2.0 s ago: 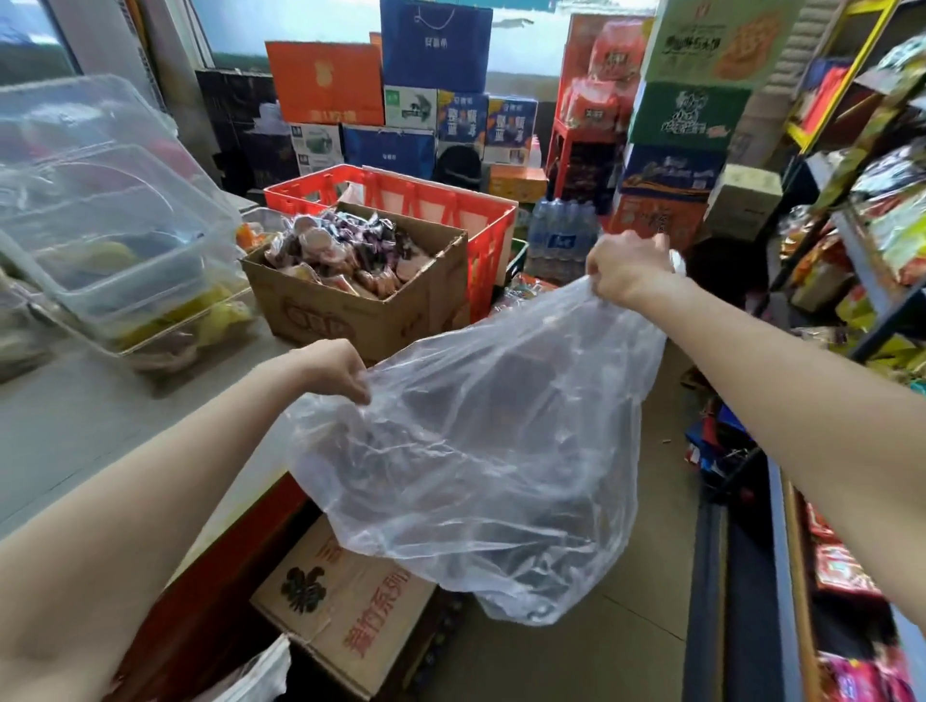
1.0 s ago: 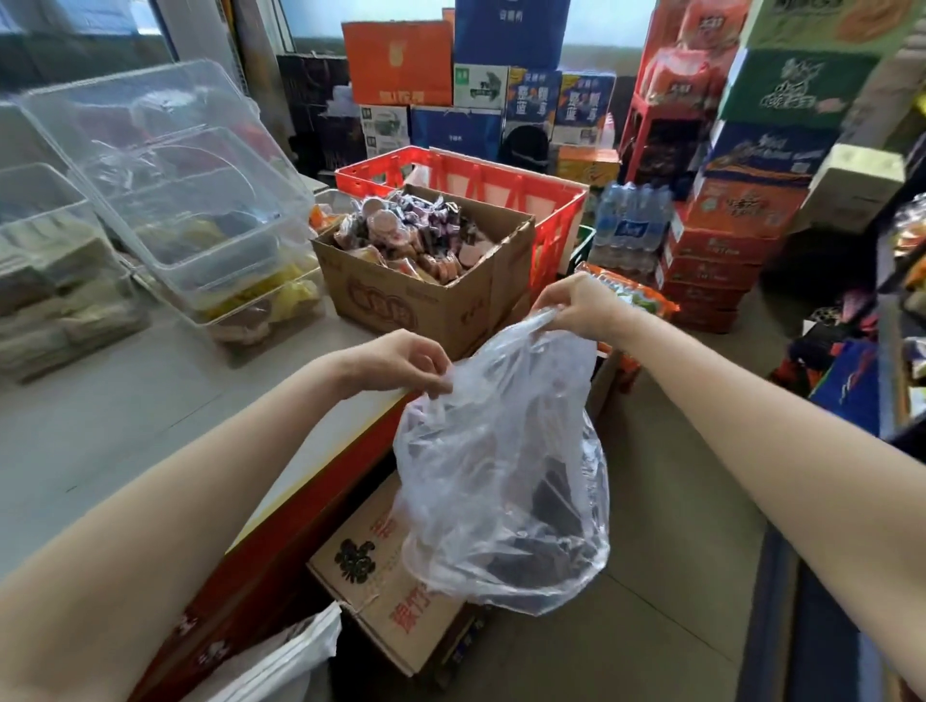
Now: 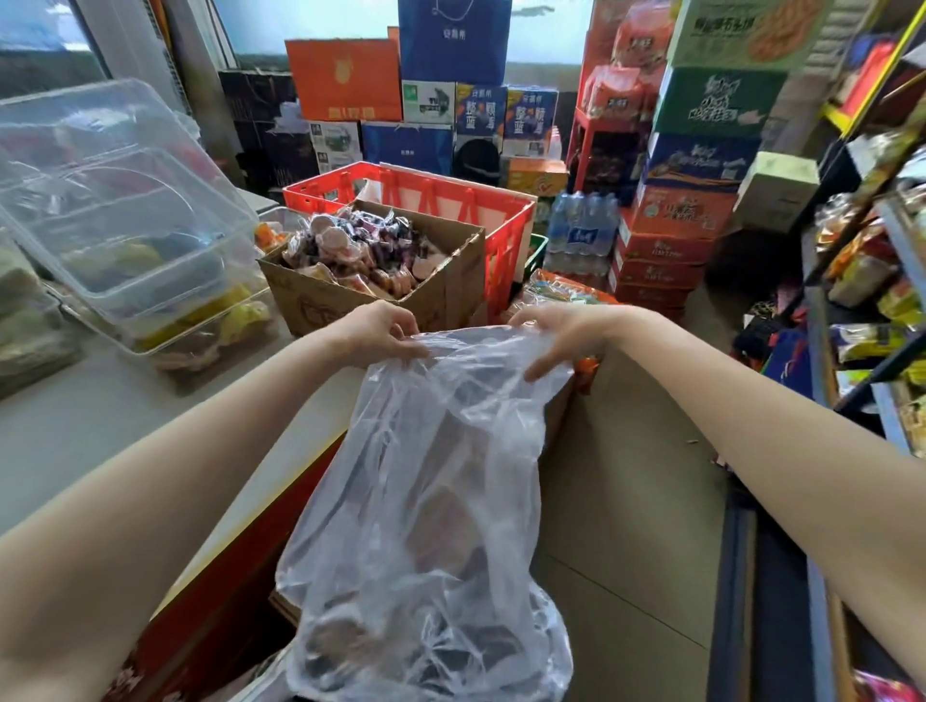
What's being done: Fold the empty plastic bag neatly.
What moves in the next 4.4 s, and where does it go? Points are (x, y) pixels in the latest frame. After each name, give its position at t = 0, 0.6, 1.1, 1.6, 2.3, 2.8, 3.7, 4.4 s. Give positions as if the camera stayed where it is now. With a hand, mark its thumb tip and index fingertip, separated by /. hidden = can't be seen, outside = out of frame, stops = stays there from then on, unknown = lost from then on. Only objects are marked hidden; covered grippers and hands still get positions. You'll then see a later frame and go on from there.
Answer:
clear plastic bag: (431, 521) (443, 459) (426, 494) (447, 474) (425, 466) (417, 478) (360, 484) (369, 522)
left hand: (434, 353)/(417, 350) (362, 363)/(361, 361) (397, 337)/(379, 320) (308, 288)/(329, 271) (395, 342)/(388, 303) (242, 385)/(253, 351) (165, 323)/(203, 291) (223, 439)/(237, 412)
right hand: (520, 373)/(506, 336) (618, 290)/(595, 268) (485, 357)/(486, 363) (564, 391)/(552, 361) (391, 330)/(387, 298) (425, 298)/(416, 295) (408, 378)/(396, 383) (381, 403)/(365, 374)

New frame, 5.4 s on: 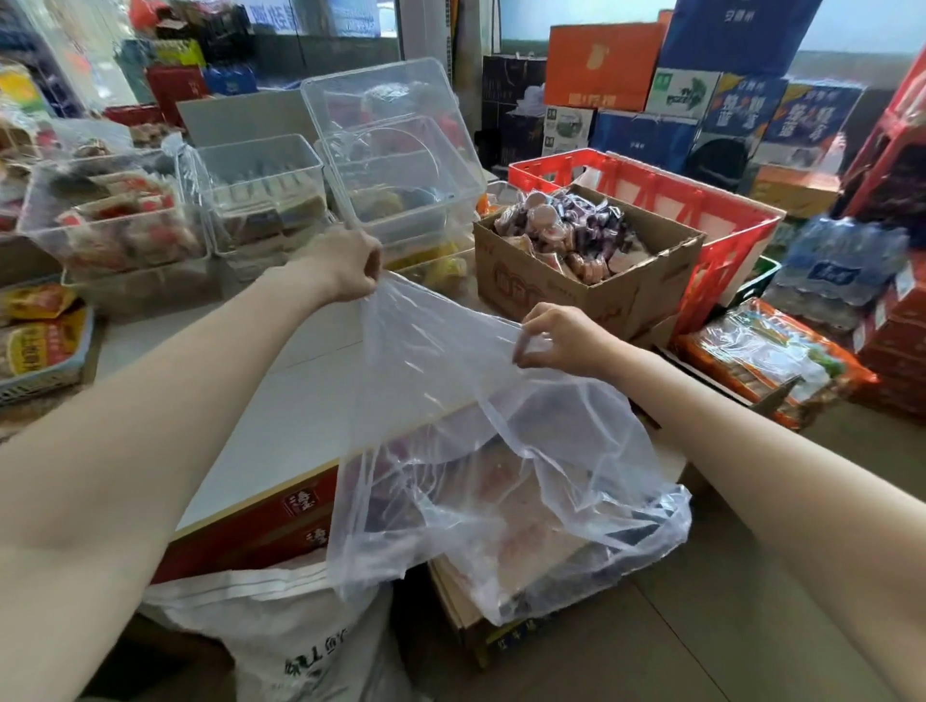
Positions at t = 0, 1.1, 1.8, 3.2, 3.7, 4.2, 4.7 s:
clear plastic bag: (492, 456) (485, 441) (454, 381) (342, 438) (372, 415) (411, 321) (395, 347)
left hand: (371, 276)/(375, 271) (389, 305)/(398, 305) (321, 305)/(329, 309) (358, 370)/(360, 322) (351, 328)/(336, 337) (302, 285)/(284, 306) (291, 325)/(289, 319)
right hand: (515, 365)/(510, 358) (601, 331)/(604, 333) (552, 191)/(553, 195) (426, 389)/(412, 372) (474, 317)/(463, 309) (469, 202)/(460, 202) (413, 225)/(397, 226)

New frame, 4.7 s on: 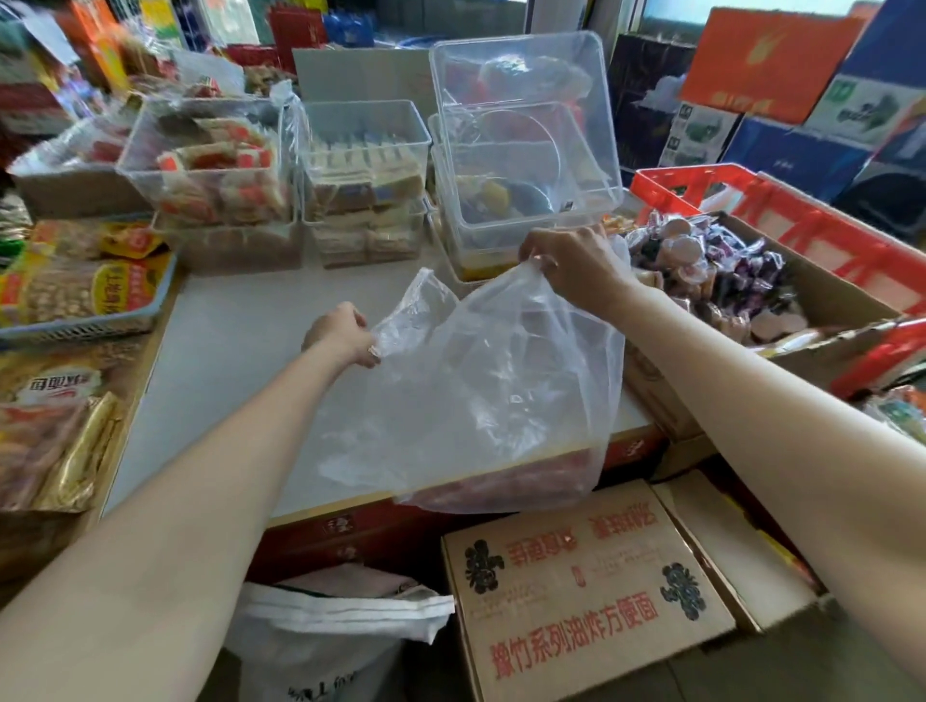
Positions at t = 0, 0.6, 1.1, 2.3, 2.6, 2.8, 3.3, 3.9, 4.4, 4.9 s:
clear plastic bag: (485, 398) (429, 393) (407, 449) outside outside outside (597, 681) outside outside outside
left hand: (369, 343)/(368, 334) (366, 285)/(330, 221) (404, 338)/(414, 332) outside (884, 502)/(880, 485) (667, 388)/(697, 375) (511, 349)/(517, 341) (631, 529)/(645, 509) outside outside
right hand: (543, 255)/(521, 252) (587, 254)/(562, 247) (614, 300)/(615, 285) unknown

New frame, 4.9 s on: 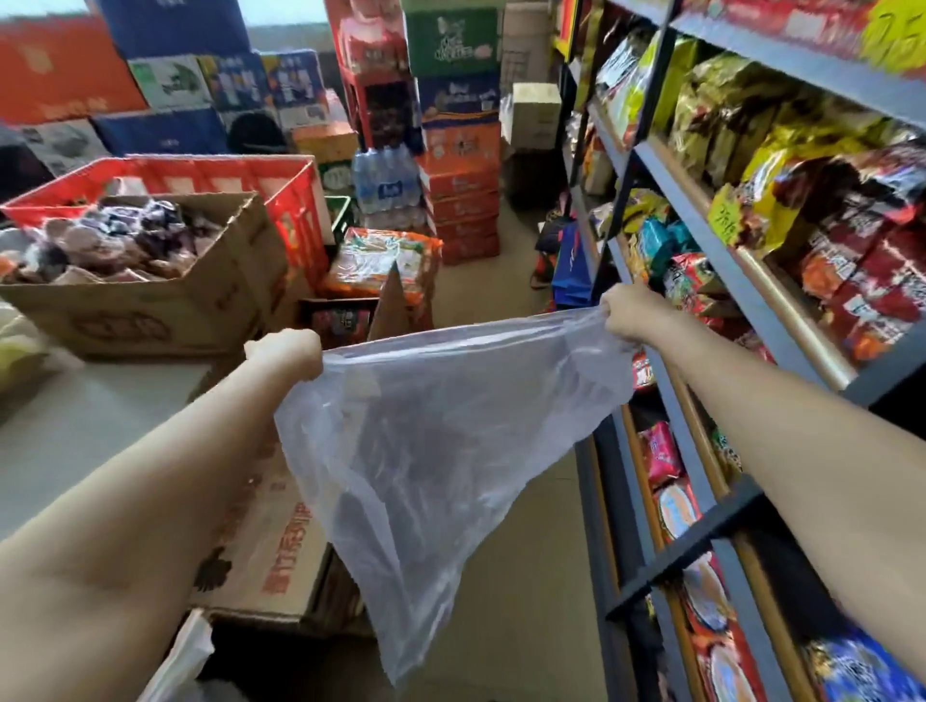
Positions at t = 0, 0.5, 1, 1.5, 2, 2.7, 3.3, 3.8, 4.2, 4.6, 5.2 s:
clear plastic bag: (434, 456) (449, 474) (425, 483) (429, 421) (375, 429) (328, 461) (257, 486) (120, 503) outside outside outside
left hand: (298, 363)/(299, 363) (411, 441)/(415, 438) (395, 365)/(409, 333) (278, 319)/(294, 302) (234, 300)/(256, 299) (321, 329)/(307, 318) (162, 325)/(168, 320) outside outside unknown
right hand: (619, 318)/(616, 328) (482, 377)/(461, 378) (466, 387)/(439, 404) (460, 275)/(442, 281) (446, 278)/(426, 253) (320, 324)/(318, 311) (228, 395)/(222, 383) (43, 332)/(58, 322) outside outside outside

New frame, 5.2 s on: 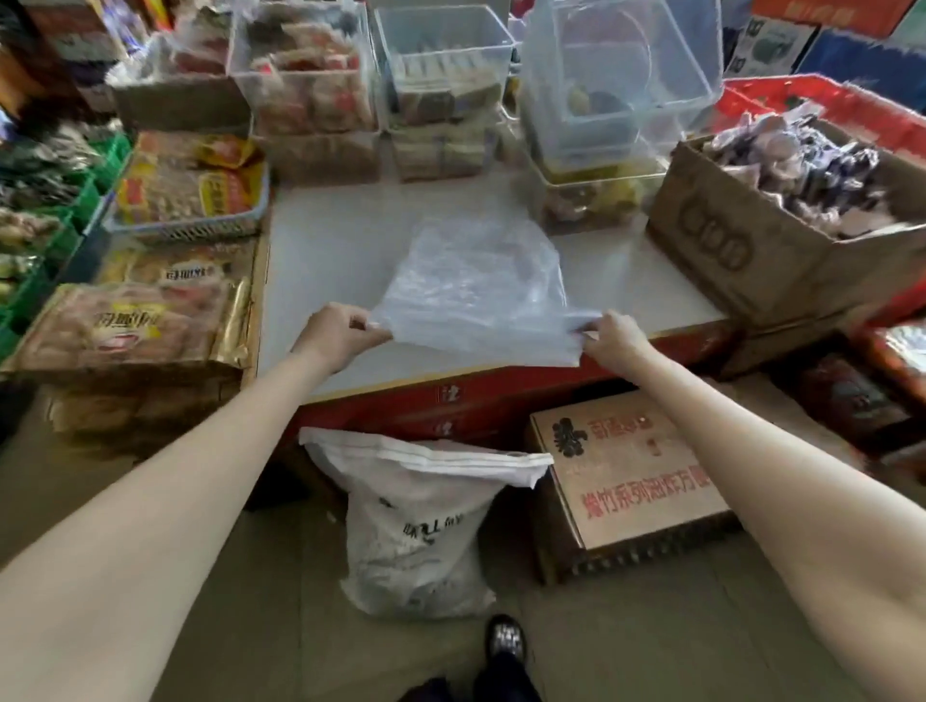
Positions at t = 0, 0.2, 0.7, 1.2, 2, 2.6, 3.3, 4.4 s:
clear plastic bag: (480, 294) (471, 313) (480, 310) (478, 260) (455, 266) (462, 298) (445, 286) (463, 327)
left hand: (393, 333)/(373, 350) (387, 350)/(386, 367) (406, 275)/(406, 295) (433, 285)/(424, 272) (393, 303)/(393, 262) (414, 309)/(402, 276) (405, 318)/(377, 299) (422, 272)/(418, 267)
right hand: (579, 335)/(574, 331) (567, 375)/(558, 381) (555, 309)/(551, 327) (544, 240)/(538, 253) (505, 290)/(494, 260) (509, 312)/(515, 279) (480, 303)/(507, 286) (470, 269)/(493, 249)

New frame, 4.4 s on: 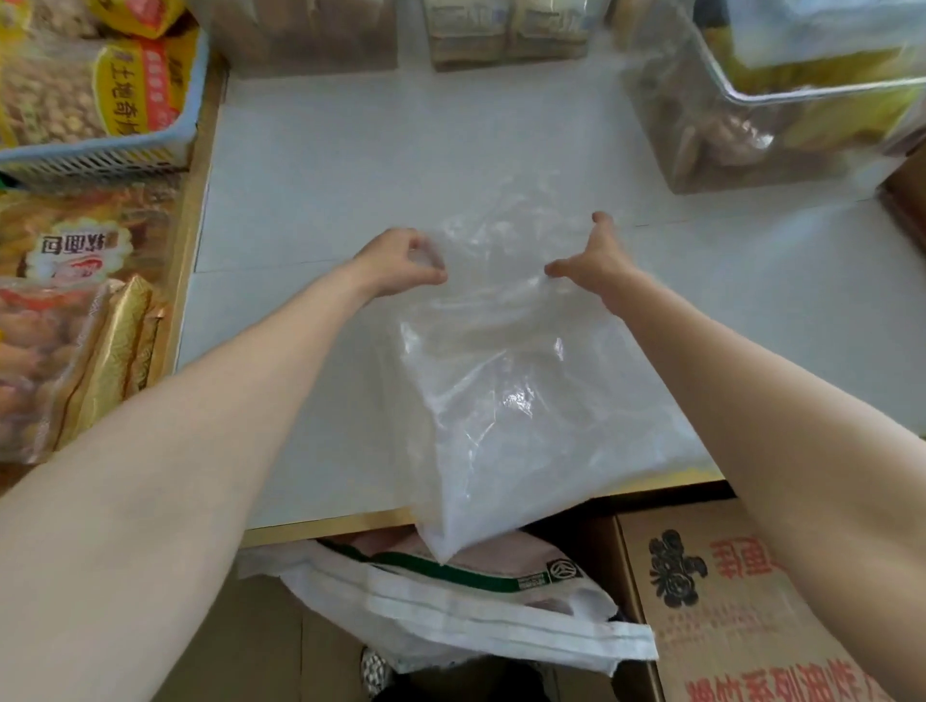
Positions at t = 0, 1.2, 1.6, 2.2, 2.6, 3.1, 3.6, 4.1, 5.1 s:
clear plastic bag: (521, 376) (504, 339) (513, 352) (506, 333) (526, 338) (530, 234) (509, 287) (497, 324) (507, 334)
left hand: (456, 278)/(448, 264) (427, 363)/(413, 258) (422, 394)/(417, 320) (411, 377)/(386, 351) (387, 348)/(379, 354) (421, 357)/(379, 290) (393, 331)/(375, 363) (386, 355)/(366, 319) (380, 346)/(367, 380)
right hand: (544, 267)/(589, 222) (550, 337)/(563, 236) (437, 290)/(410, 252) (522, 282)/(540, 221) (654, 235)/(664, 231) (656, 90)/(643, 107) (661, 195)/(633, 244) (611, 355)/(634, 270) (620, 367)/(620, 365)

